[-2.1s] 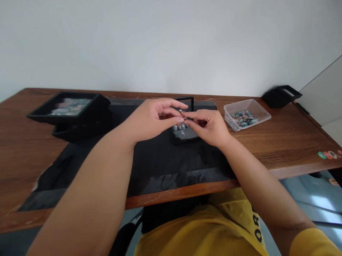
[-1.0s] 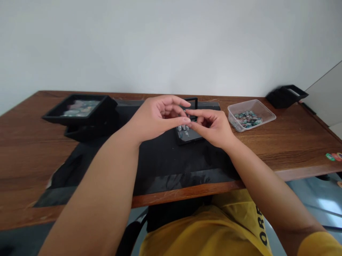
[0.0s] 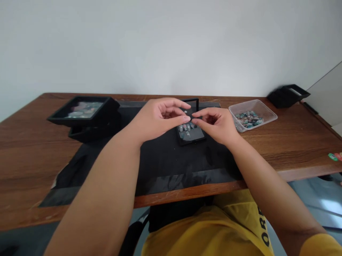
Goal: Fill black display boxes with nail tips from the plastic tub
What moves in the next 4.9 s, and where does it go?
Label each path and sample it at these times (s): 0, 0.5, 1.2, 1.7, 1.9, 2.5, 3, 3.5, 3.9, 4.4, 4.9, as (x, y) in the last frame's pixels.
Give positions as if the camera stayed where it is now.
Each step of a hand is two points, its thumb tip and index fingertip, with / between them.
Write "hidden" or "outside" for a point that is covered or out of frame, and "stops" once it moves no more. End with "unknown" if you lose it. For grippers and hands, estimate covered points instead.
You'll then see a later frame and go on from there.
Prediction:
open black display box: (190, 129) (190, 129) (188, 122) stops
small pink nail tip: (192, 119) (201, 120) (200, 120) (195, 125) (191, 129) (191, 130) (193, 128) (194, 129) (192, 130) (191, 131) (188, 129)
left hand: (190, 119)/(190, 110) (171, 92)/(162, 87) (180, 109)/(178, 101) (178, 109)/(174, 103) (179, 109)/(175, 104) (177, 110)/(174, 99) (178, 111)/(175, 105) (178, 111)/(175, 108) (178, 111)/(175, 108) (178, 111)/(175, 107) (178, 110)/(175, 105)
right hand: (192, 121)/(190, 117) (208, 124)/(206, 117) (201, 121)/(199, 120) (197, 125)/(195, 125) (194, 130)/(191, 128) (194, 130)/(191, 122) (197, 130)/(192, 126) (198, 130)/(194, 131) (195, 132)/(192, 132) (193, 133)/(191, 133) (207, 110)/(206, 111)

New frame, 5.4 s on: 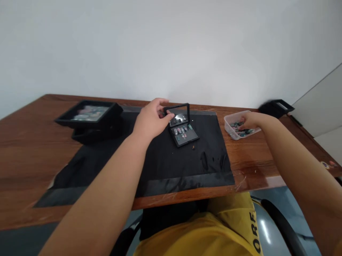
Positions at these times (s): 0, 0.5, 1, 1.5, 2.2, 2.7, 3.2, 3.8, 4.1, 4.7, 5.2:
green nail tip: hidden hidden hidden hidden hidden (207, 128) (189, 125) (193, 124) (196, 122) (196, 130) (191, 124)
left hand: (172, 116)/(169, 104) (171, 115)/(168, 101) (172, 114)/(171, 104) (170, 115)/(170, 107) (170, 116)/(170, 109) (169, 117)/(170, 104) (173, 118)/(168, 96) (192, 123)/(195, 121) (199, 125)/(195, 124) (204, 137)/(201, 124) (197, 129)/(193, 122)
right hand: (239, 130)/(240, 128) (242, 125)/(244, 124) (233, 127)/(237, 126) (239, 124)/(245, 124) (243, 126)/(245, 124) (209, 132)/(215, 131) (189, 129)/(195, 131) (193, 127)/(199, 129) (197, 120)/(202, 125) (195, 124)/(199, 129) (195, 118)/(197, 122)

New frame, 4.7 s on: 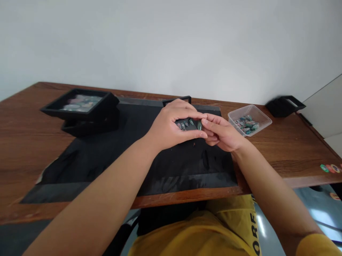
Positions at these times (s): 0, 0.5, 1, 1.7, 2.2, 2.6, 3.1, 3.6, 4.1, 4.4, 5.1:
green nail tip: (199, 125) (194, 119) (191, 125) (189, 128) (189, 128) (190, 128) (190, 131) stops
left hand: (208, 134)/(205, 119) (201, 125)/(196, 116) (193, 132)/(190, 125) (196, 135)/(188, 131) (195, 135)/(190, 130) (195, 137)/(188, 131) (177, 135)/(169, 130) (175, 136)/(164, 135) (179, 137)/(168, 132) (183, 136)/(169, 134) (183, 134)/(172, 132)
right hand: (199, 119)/(202, 125) (198, 112)/(200, 117) (202, 112)/(206, 120) (190, 127)/(197, 135) (190, 131)/(196, 141) (191, 126)/(196, 140) (188, 129)/(198, 141) (192, 124)/(196, 138) (187, 134)/(187, 131) (188, 135)/(187, 132) (193, 137)/(186, 131)

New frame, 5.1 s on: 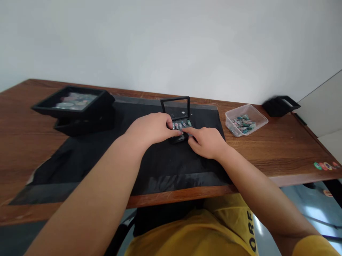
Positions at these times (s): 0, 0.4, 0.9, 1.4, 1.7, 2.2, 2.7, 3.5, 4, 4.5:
left hand: (180, 133)/(169, 131) (180, 137)/(168, 131) (177, 138)/(174, 132) (177, 140)/(178, 132) (180, 141)/(182, 130) (181, 140)/(179, 134) (181, 140)/(180, 131) (165, 92)/(158, 98) (155, 82)/(144, 75) (152, 77)/(151, 81)

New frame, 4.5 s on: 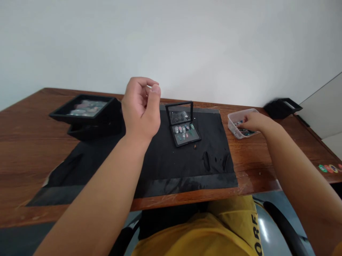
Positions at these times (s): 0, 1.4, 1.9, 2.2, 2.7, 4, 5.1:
left hand: (158, 85)/(156, 88) (194, 114)/(198, 105) (199, 119)/(203, 115) (198, 116)/(203, 116) (198, 117)/(200, 119) (203, 112)/(194, 114) (202, 110)/(198, 116)
right hand: (239, 126)/(244, 128) (198, 114)/(201, 118) (199, 116)/(199, 120) (201, 115)/(201, 117) (204, 114)/(201, 113) (202, 116)/(202, 117) (241, 119)/(240, 120)

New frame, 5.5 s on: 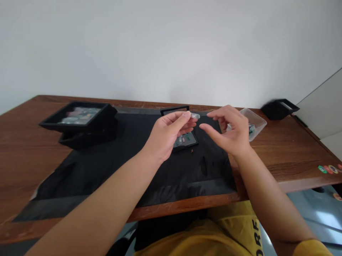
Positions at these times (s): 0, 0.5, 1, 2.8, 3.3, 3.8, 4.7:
silver-gray nail tip: (196, 116) (199, 119) (198, 117) (192, 137) stops
left hand: (195, 111)/(194, 118) (199, 116)/(196, 121) (204, 122)/(198, 126) unknown
right hand: (202, 123)/(208, 120) (200, 122)/(200, 126) (201, 126)/(196, 116) (191, 142)/(191, 136) (190, 144)/(190, 137) (193, 139)/(191, 132) (193, 140)/(193, 134)

